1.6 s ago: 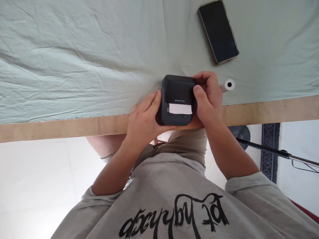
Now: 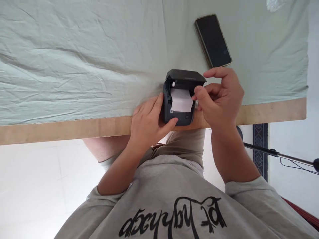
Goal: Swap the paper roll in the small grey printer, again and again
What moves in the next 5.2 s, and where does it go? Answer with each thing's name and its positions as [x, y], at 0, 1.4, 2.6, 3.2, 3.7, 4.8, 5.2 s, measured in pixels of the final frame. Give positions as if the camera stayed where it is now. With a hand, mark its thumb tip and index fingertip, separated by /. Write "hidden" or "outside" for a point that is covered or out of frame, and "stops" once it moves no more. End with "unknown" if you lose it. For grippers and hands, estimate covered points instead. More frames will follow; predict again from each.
thin paper roll with wide core: [181, 98] [260, 98] [242, 90] stops
white paper roll with narrow core: [222, 90] [222, 90] [217, 91] [211, 93] [185, 89] [182, 109] [182, 109]
left hand: [177, 117]/[164, 94] [168, 118]/[163, 95] [170, 115]/[164, 94] [171, 115]/[164, 94] [173, 117]/[163, 95] [176, 109]/[167, 85] [176, 112]/[167, 86]
right hand: [195, 87]/[200, 79] [248, 95]/[249, 93] [211, 97]/[217, 79] [205, 101]/[215, 89] [185, 95]/[182, 89] [196, 104]/[193, 96] [201, 88]/[209, 64]

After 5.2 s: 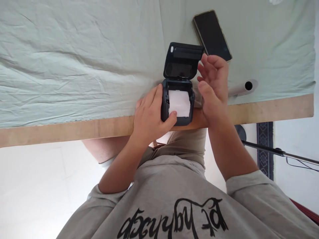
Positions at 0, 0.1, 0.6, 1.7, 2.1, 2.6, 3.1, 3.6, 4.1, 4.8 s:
white paper roll with narrow core: [179, 101] [179, 101] [179, 101] [179, 101] [179, 101] [179, 101] [179, 101] [179, 101] [182, 92] hidden
left hand: [174, 112]/[164, 86] [174, 112]/[164, 86] [173, 112]/[163, 84] [177, 122]/[161, 90] [181, 127]/[162, 92] [180, 126]/[164, 93] [171, 116]/[162, 95] [171, 116]/[162, 95] [165, 115]/[161, 94] [166, 116]/[161, 94]
right hand: [199, 86]/[206, 62] [199, 83]/[206, 58] [190, 93]/[191, 80] [188, 96]/[181, 87] [188, 95]/[184, 81] [192, 91]/[189, 75] [187, 99]/[196, 81] [182, 89]/[182, 89] [186, 101]/[178, 88] unknown

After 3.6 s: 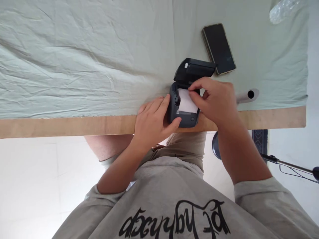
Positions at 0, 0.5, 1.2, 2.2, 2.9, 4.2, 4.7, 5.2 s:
thin paper roll with wide core: [245, 97] [245, 97] [245, 97] [243, 97] [198, 92] [188, 112] stops
white paper roll with narrow core: [187, 99] [191, 95] hidden [219, 92] stops
left hand: [179, 117]/[170, 96] [176, 116]/[170, 96] [176, 116]/[169, 96] [177, 115]/[169, 96] [177, 115]/[170, 95] [182, 113]/[170, 98] [180, 113]/[170, 98] [185, 122]/[181, 98]
right hand: [190, 93]/[191, 92] [194, 104]/[188, 91] unknown

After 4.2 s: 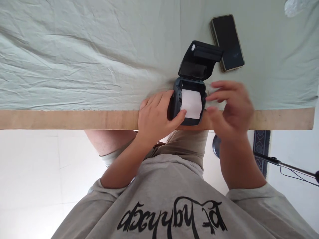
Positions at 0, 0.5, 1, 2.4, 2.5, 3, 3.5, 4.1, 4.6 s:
thin paper roll with wide core: [191, 101] [191, 101] [191, 101] [191, 101] [191, 101] [191, 101] [192, 95] stops
left hand: [185, 109]/[174, 94] [184, 110]/[174, 94] [188, 119]/[185, 94] [187, 122]/[174, 90] [187, 117]/[172, 90] [185, 115]/[173, 93] [179, 111]/[175, 93] stops
right hand: [205, 107]/[204, 101] [224, 93]/[222, 99] [195, 93]/[209, 112] [204, 101]/[207, 107] [200, 103]/[208, 101] [201, 87]/[200, 84] [193, 99]/[191, 92] [197, 97]/[194, 89] [195, 97]/[191, 91]

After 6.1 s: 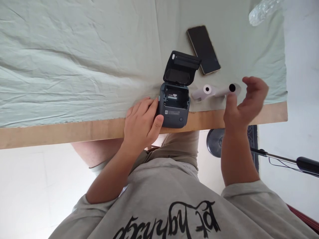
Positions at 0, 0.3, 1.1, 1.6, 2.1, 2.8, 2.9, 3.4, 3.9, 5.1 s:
white paper roll with narrow core: [202, 92] [204, 92] [203, 91] [179, 91] [174, 103] [173, 113] stops
left hand: [163, 116]/[159, 99] [164, 116]/[159, 100] [164, 115]/[159, 99] [163, 115]/[159, 101] [165, 114]/[159, 101] [169, 115]/[159, 98] [169, 116]/[159, 98] [172, 120]/[167, 98] [173, 124]/[160, 94] [173, 128]/[161, 97]
right hand: [226, 96]/[240, 80] [195, 96]/[202, 84] [199, 97]/[206, 84] [178, 96]/[176, 93] [177, 112]/[175, 114] [193, 94]/[203, 63] [201, 91]/[207, 64] [180, 101]/[183, 86] [182, 104]/[182, 87] [178, 108]/[186, 81]

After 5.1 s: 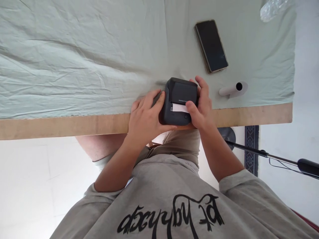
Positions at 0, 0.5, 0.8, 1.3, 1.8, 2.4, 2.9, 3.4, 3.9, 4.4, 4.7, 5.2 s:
thin paper roll with wide core: [232, 89] [232, 89] [232, 89] [232, 89] [232, 89] [232, 89] [233, 89] [215, 99] [179, 95] [178, 93] [179, 93] [178, 96]
white paper roll with narrow core: [179, 108] [179, 108] [179, 108] [181, 98] [226, 88] [208, 89] [216, 83] stops
left hand: [177, 124]/[167, 93] [175, 117]/[165, 95] [175, 117]/[165, 95] [175, 115]/[165, 95] [170, 114]/[164, 95] [171, 113]/[165, 95] [171, 113]/[166, 95] [174, 114]/[166, 95] stops
right hand: [185, 105]/[194, 78] [190, 105]/[198, 83] [204, 80]/[205, 74] [183, 101]/[177, 91] [231, 88]/[229, 77] [199, 96]/[213, 80] [222, 93]/[237, 78] [209, 106]/[219, 91] [183, 96]/[187, 95] [182, 97]/[185, 98] [183, 95]/[187, 97] [184, 96]/[188, 98]

